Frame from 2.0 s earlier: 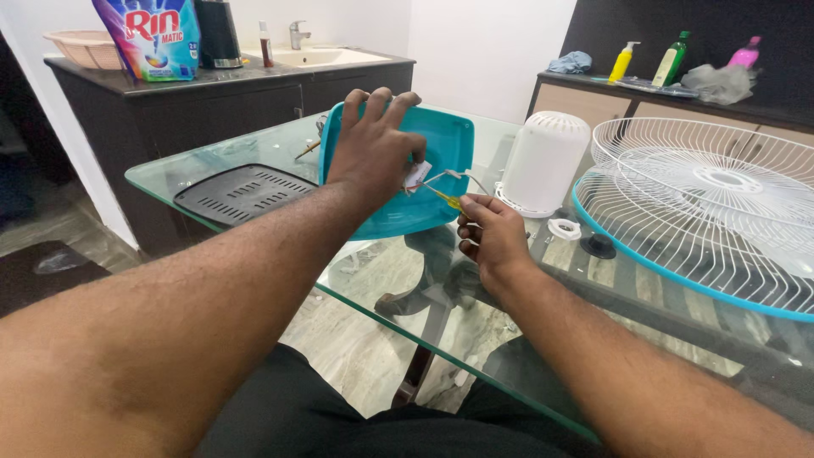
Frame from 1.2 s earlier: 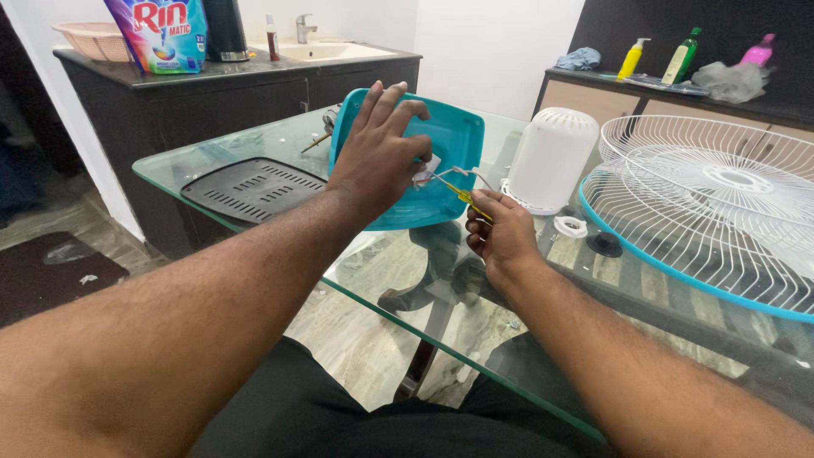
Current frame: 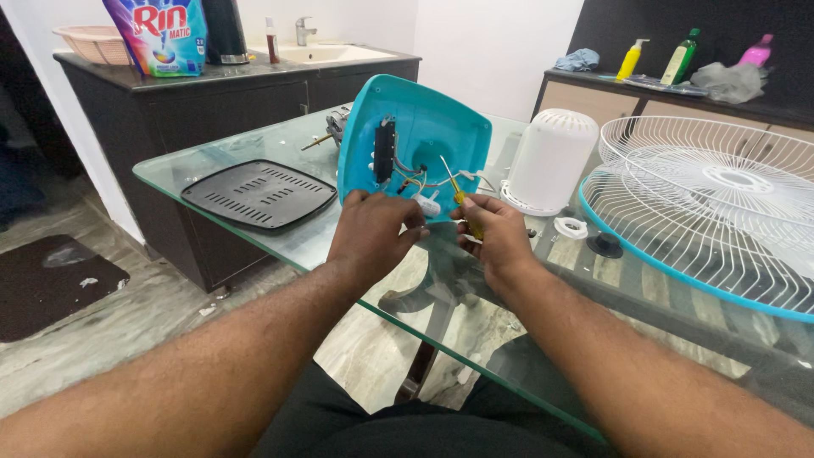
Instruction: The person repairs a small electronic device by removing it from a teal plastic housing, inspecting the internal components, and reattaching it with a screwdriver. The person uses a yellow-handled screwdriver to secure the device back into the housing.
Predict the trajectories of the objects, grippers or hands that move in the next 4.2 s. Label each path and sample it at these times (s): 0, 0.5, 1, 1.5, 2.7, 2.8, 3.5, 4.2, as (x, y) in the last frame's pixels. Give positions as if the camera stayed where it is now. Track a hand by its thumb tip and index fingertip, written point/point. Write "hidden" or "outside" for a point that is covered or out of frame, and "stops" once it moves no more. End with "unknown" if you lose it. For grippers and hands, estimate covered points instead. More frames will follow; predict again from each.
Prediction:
yellow-handled screwdriver: (460, 198) (450, 213) (442, 217) (474, 214) (484, 242) (479, 239) hidden hidden
black switch block with white buttons: (383, 150) (383, 150) (383, 150) (383, 150) (383, 150) (383, 150) (376, 168) (376, 164)
right hand: (468, 202)/(461, 199) (434, 231)/(437, 225) (425, 238)/(436, 227) (470, 230)/(476, 219) (470, 255)/(485, 238) (470, 254)/(485, 244) (389, 170)/(405, 158) (368, 167)/(395, 165)

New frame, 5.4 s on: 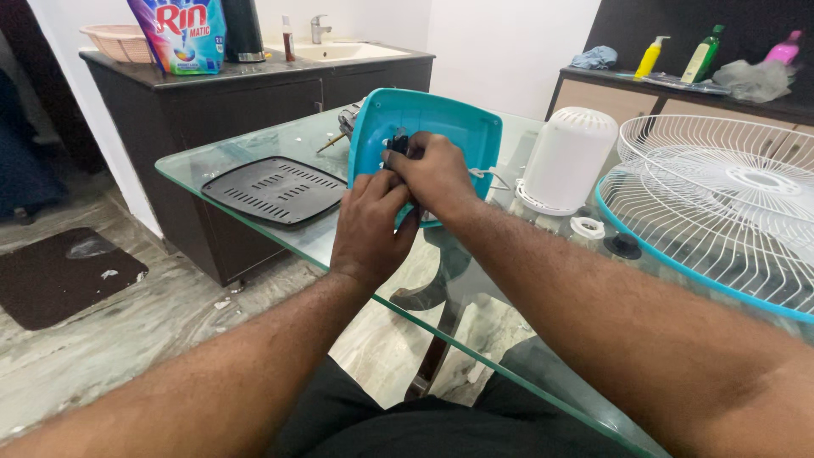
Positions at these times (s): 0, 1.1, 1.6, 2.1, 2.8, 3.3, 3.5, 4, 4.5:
left hand: (414, 217)/(413, 197) (367, 212)/(346, 184) (366, 216)/(347, 195) (366, 215)/(348, 195) (369, 216)/(350, 193) (367, 208)/(353, 191) (370, 206)/(358, 195) (375, 196)/(363, 204) (375, 198)/(362, 207)
right hand: (385, 156)/(404, 161) (379, 157)/(402, 165) (385, 161)/(400, 162) (383, 161)/(400, 161) (385, 159)/(397, 169) (414, 178)/(417, 170) (398, 191)/(406, 170) (393, 175)/(403, 181) (389, 171)/(399, 179)

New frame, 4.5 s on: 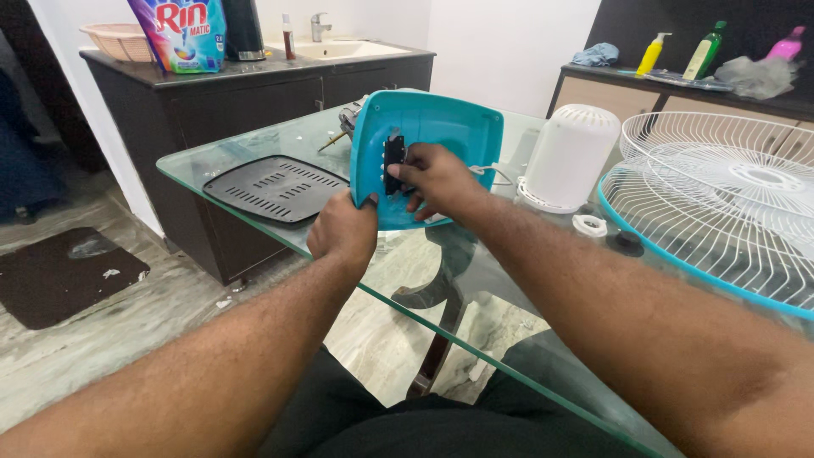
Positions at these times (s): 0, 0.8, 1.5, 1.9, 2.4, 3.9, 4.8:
black switch block with white buttons: (393, 164) (393, 161) (394, 164) (394, 166) (397, 167) (426, 165) (451, 208)
left hand: (375, 195)/(362, 204) (376, 192)/(362, 210) (376, 197)/(364, 210) (376, 197)/(363, 211) (376, 197)/(364, 212) (378, 199)/(373, 190) (387, 186)/(370, 196)
right hand: (390, 168)/(400, 176) (379, 188)/(405, 174) (392, 174)/(397, 177) (391, 175)/(399, 176) (395, 172)/(390, 172) (418, 173)/(419, 177) (453, 215)/(451, 200)

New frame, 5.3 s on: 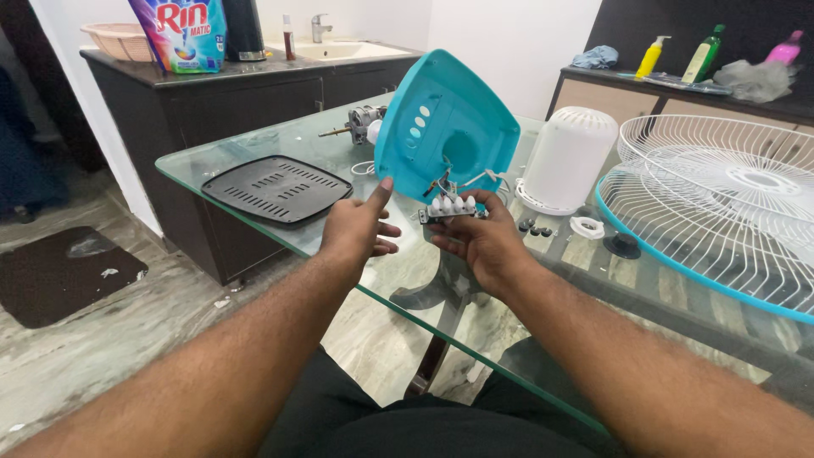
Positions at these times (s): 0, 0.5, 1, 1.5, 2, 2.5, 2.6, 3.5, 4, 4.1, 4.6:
black switch block with white buttons: (452, 210) (447, 213) (435, 216) stops
left hand: (387, 181)/(386, 216) (425, 195)/(422, 216) (421, 211)/(420, 210) (418, 211)/(414, 205) (419, 210)/(413, 204) (421, 209)/(417, 207) (421, 209)/(417, 206) (418, 213)/(410, 200) (427, 219)/(418, 203) stops
right hand: (450, 220)/(462, 194) (444, 222)/(446, 200) (449, 217)/(446, 206) (455, 216)/(448, 210) (452, 214)/(444, 208) (454, 213)/(446, 208) (453, 214)/(447, 208) (455, 217)/(449, 206) (445, 220)/(448, 205) stops

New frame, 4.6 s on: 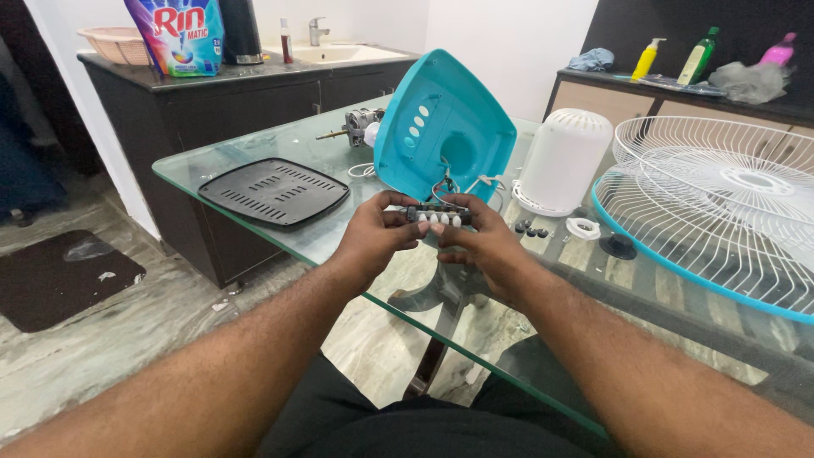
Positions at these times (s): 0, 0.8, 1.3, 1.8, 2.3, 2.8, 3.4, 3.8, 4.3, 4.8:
left hand: (425, 226)/(416, 206) (421, 220)/(412, 204) (433, 224)/(412, 206) (425, 222)/(407, 203) (426, 221)/(408, 203) (408, 207)/(417, 207) (402, 212)/(405, 210) (407, 214)/(407, 212) (399, 211)/(402, 211) (400, 208)/(403, 208)
right hand: (437, 229)/(442, 203) (437, 232)/(443, 200) (439, 221)/(443, 203) (437, 227)/(446, 200) (444, 217)/(444, 206) (443, 216)/(444, 204) (446, 213)/(441, 201) (437, 220)/(446, 202) (449, 210)/(443, 199) (439, 210)/(459, 201)

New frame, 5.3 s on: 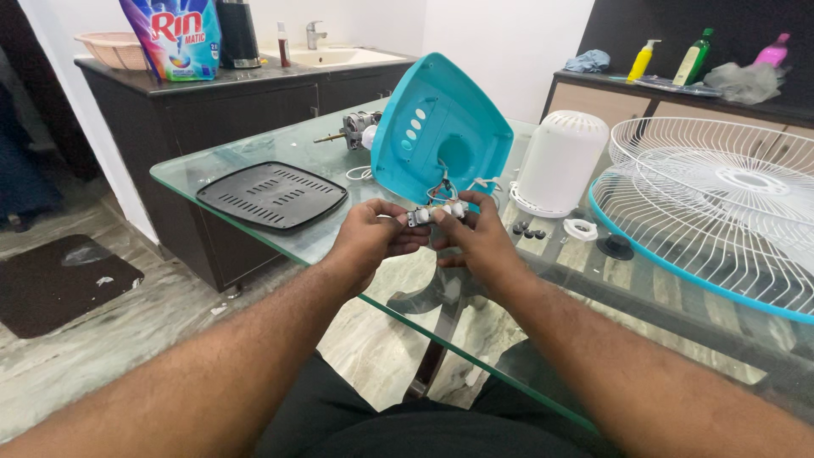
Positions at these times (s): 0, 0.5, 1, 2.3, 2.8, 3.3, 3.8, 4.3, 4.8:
left hand: (401, 219)/(405, 214) (400, 217)/(403, 216) (397, 214)/(400, 211) (397, 218)/(412, 209) (399, 216)/(409, 208) (402, 226)/(428, 193) (398, 233)/(428, 202) (408, 223)/(421, 202) (406, 220)/(421, 199)
right hand: (439, 214)/(458, 198) (449, 205)/(453, 199) (457, 198)/(451, 203) (444, 231)/(437, 207) (448, 224)/(450, 204) (452, 221)/(449, 190) (454, 221)/(461, 202) (459, 216)/(470, 215) (470, 202)/(460, 202)

